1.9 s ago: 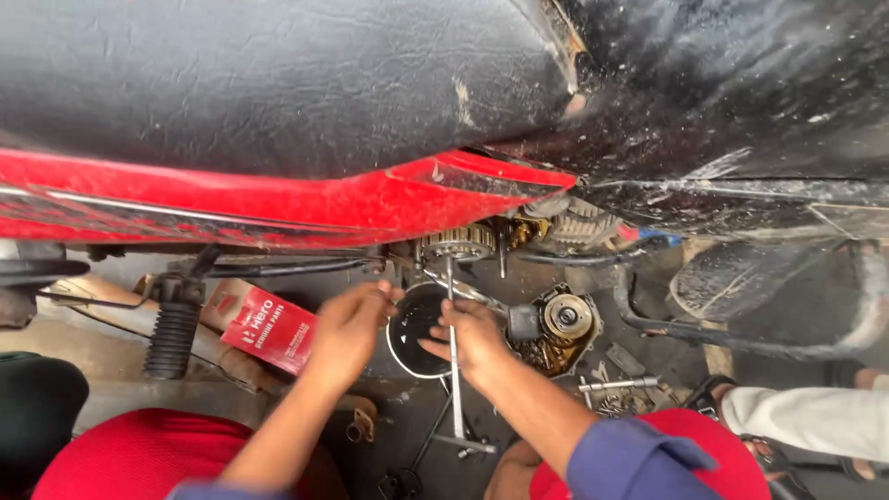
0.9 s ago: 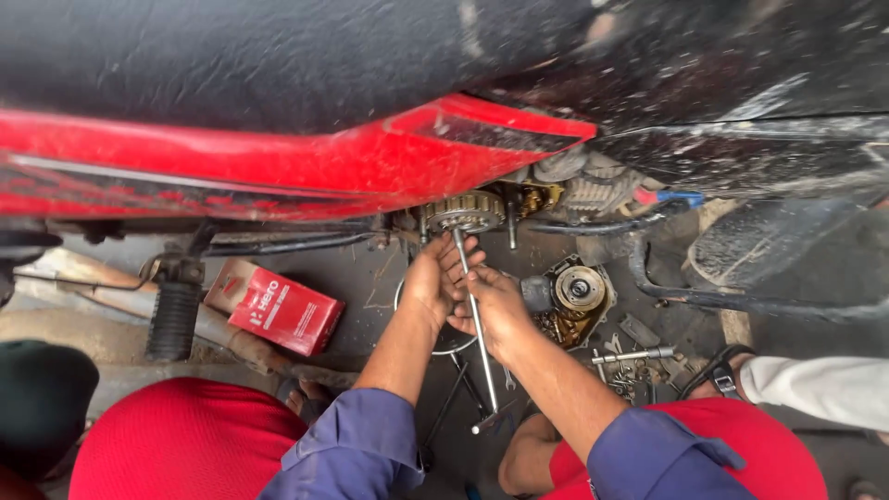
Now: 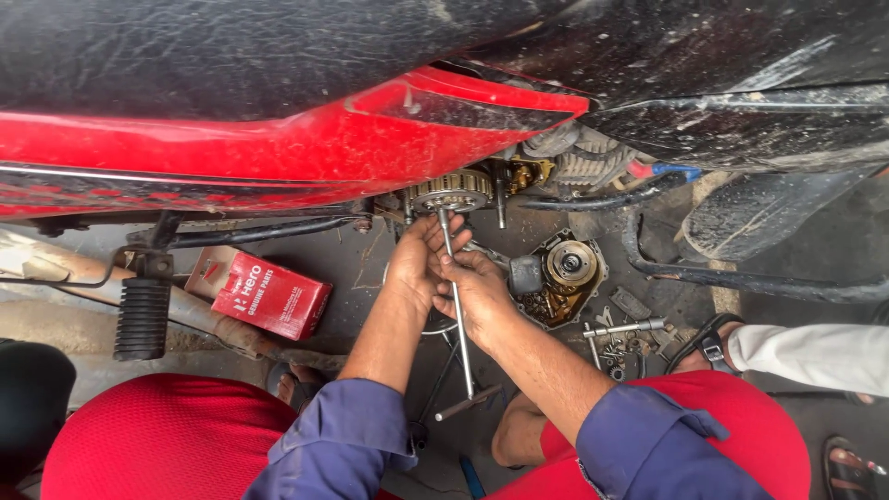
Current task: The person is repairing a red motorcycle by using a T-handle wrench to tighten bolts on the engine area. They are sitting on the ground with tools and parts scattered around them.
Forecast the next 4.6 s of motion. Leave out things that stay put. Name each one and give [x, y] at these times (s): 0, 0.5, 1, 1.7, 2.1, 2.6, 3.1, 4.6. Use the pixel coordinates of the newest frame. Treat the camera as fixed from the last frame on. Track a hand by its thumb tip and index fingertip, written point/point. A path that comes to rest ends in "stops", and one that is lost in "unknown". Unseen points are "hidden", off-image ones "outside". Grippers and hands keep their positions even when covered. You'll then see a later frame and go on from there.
steel T-handle wrench: [457, 306] [457, 302] [452, 306] [456, 301] [457, 295] [450, 294] [448, 299] [424, 311]
left hand: [428, 219]/[447, 216] [427, 215]/[445, 216] [428, 214]/[444, 216] [430, 208]/[445, 214] [430, 203]/[442, 210] [425, 203]/[442, 207] [423, 203]/[439, 207] [375, 225]/[390, 211]
right hand: [445, 257]/[446, 261] [445, 257]/[446, 261] [446, 257]/[437, 264] [452, 251]/[436, 260] [447, 248]/[442, 260] [440, 249]/[444, 257] [443, 247]/[436, 253] [475, 366]/[460, 350]

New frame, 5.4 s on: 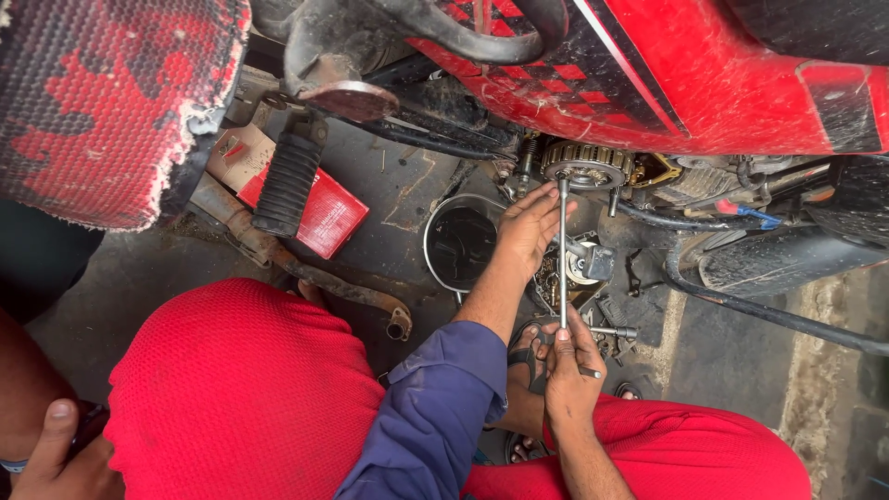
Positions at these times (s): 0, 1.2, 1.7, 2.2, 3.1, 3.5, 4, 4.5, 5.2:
steel T-handle wrench: [563, 268] [559, 267] [556, 272] [559, 275] [556, 275] [555, 274] [556, 276] [557, 340] [532, 379]
left hand: [565, 171]/[571, 159] [558, 181]/[563, 164] [567, 179]/[566, 165] [572, 188]/[594, 197] [561, 191]/[572, 183] [563, 187]/[574, 185] [567, 189]/[574, 186] [563, 221]/[572, 180] [560, 225]/[573, 192]
right hand: [561, 333]/[566, 309] [569, 322]/[547, 306] [564, 320]/[542, 308] [583, 327]/[540, 313] [567, 340]/[549, 309] [571, 338]/[546, 308] [571, 338]/[543, 309] [582, 407]/[572, 381] [562, 417]/[538, 394]

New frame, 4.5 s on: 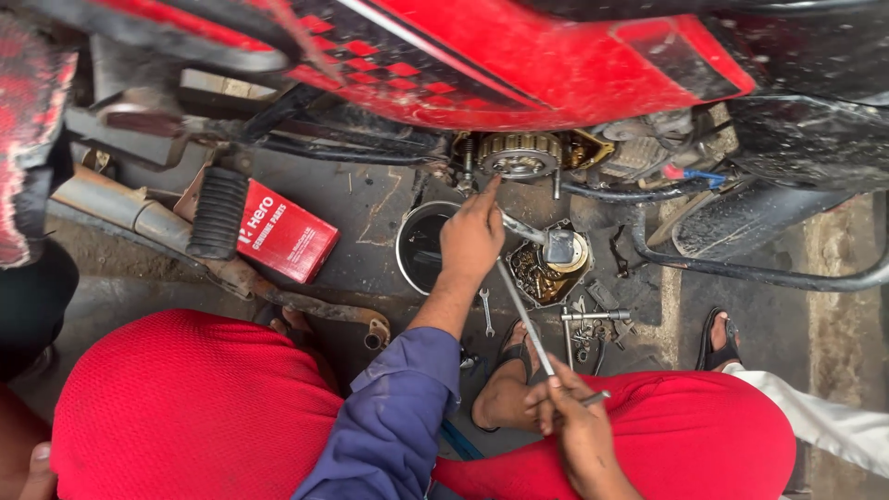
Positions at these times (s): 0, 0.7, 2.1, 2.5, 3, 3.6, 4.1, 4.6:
steel T-handle wrench: [525, 319] [505, 360] [514, 366] [523, 356] [514, 269] [511, 257] stops
left hand: [500, 201]/[500, 161] [504, 207]/[510, 174] [515, 211]/[513, 188] [522, 198]/[517, 177] [513, 188]/[525, 182] [517, 190]/[520, 184] [520, 191]/[520, 186] [519, 185]/[515, 175]
right hand: [554, 380]/[546, 358] [536, 394]/[514, 376] [538, 392]/[516, 376] [548, 384]/[529, 368] [521, 325]/[515, 303] [516, 318]/[494, 302] [524, 318]/[500, 298] [484, 340]/[517, 303]

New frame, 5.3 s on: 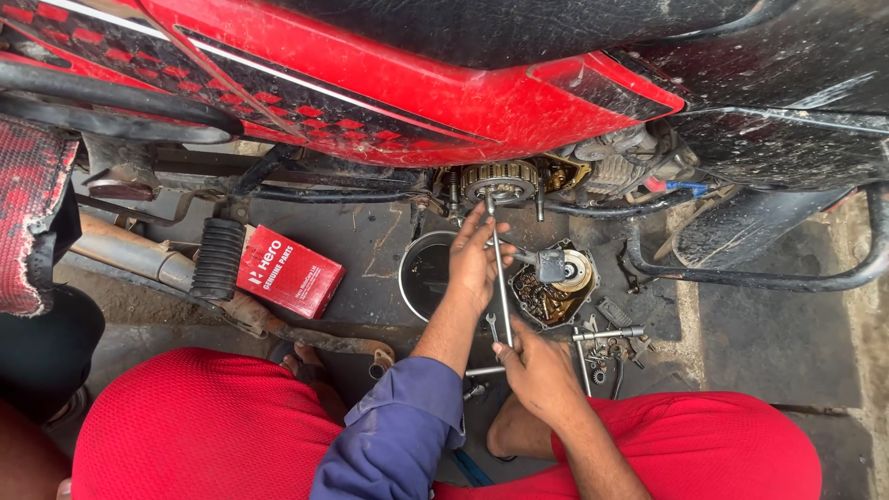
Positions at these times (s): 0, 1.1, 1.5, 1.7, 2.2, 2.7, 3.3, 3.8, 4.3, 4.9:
left hand: [493, 213]/[488, 193] [489, 208]/[489, 189] [495, 207]/[492, 188] [492, 207]/[492, 189] [487, 210]/[491, 193] [484, 207]/[491, 195] [482, 203]/[494, 204] [489, 201]/[502, 207] stops
right hand: [497, 348]/[508, 318] [511, 315]/[499, 313] [505, 316]/[495, 318] [509, 307]/[493, 315] [507, 306]/[493, 310] [512, 298]/[497, 301] [511, 299]/[500, 304] [510, 310]/[498, 312] [501, 315]/[491, 315] [498, 318]/[497, 320]

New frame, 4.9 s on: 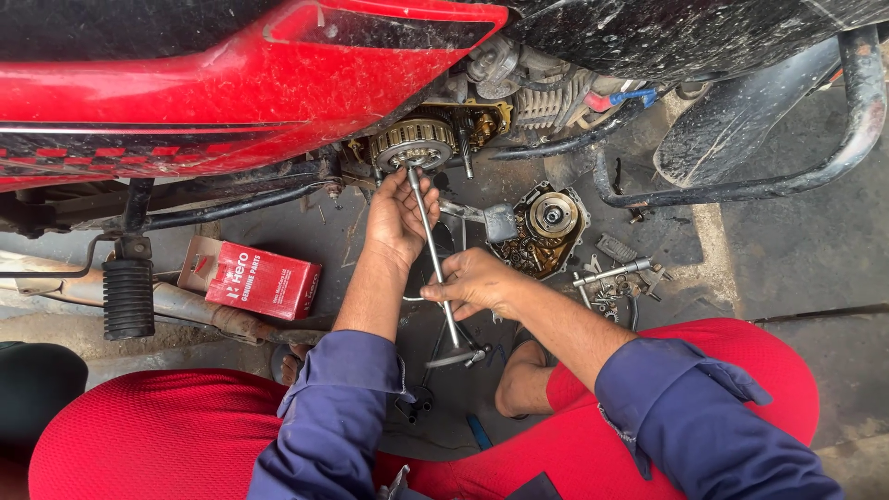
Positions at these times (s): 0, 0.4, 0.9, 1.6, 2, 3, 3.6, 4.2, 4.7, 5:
steel T-handle wrench: [435, 261] [431, 259] [439, 260] [429, 263] [423, 266] [428, 423] stops
small silver bolt: hidden hidden hidden hidden hidden hidden [398, 167] [414, 174] [408, 173] [377, 191]
left hand: [401, 170]/[418, 175] [403, 171]/[418, 176] [400, 174]/[419, 178] [398, 174]/[417, 178] [397, 179]/[416, 179] [296, 318]/[284, 322] [278, 316]/[271, 318] [269, 292]/[266, 293] [274, 294]/[265, 296] [278, 298]/[269, 301]
right hand: [426, 292]/[435, 292] [428, 292]/[416, 289] [436, 284]/[429, 287] [423, 282]/[422, 289] [431, 291]/[426, 292] [399, 348]/[404, 354] [401, 173]/[418, 178] [421, 181]/[419, 177] [416, 177]/[414, 181] [395, 216]/[399, 218]

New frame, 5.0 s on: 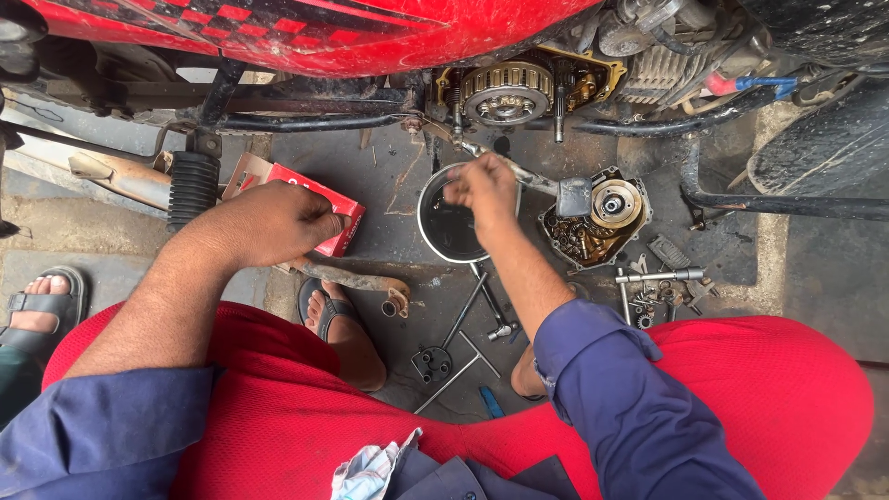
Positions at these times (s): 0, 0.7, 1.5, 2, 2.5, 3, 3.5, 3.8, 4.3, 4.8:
small silver bolt: [460, 133] [370, 164] [368, 164] [384, 164] hidden hidden hidden hidden hidden hidden
small silver bolt: hidden hidden [354, 159] [350, 160] [357, 183] [383, 198] [386, 196] [387, 195] stops
left hand: [344, 224]/[330, 226] [351, 176]/[361, 148] [356, 174]/[362, 141] [342, 172]/[343, 152] [347, 195]/[346, 181] [383, 214]/[360, 212] [382, 214]/[367, 206] [388, 209]/[377, 196] [395, 211]/[383, 199] [396, 215]/[381, 204]
right hand: [466, 165]/[471, 169] [391, 186]/[390, 158] [378, 185]/[377, 156] [383, 186]/[389, 161] [480, 342]/[479, 320] [451, 332]/[454, 316] [461, 313]/[452, 308] [466, 320]/[450, 309] [468, 321]/[453, 310] [468, 318]/[459, 310]

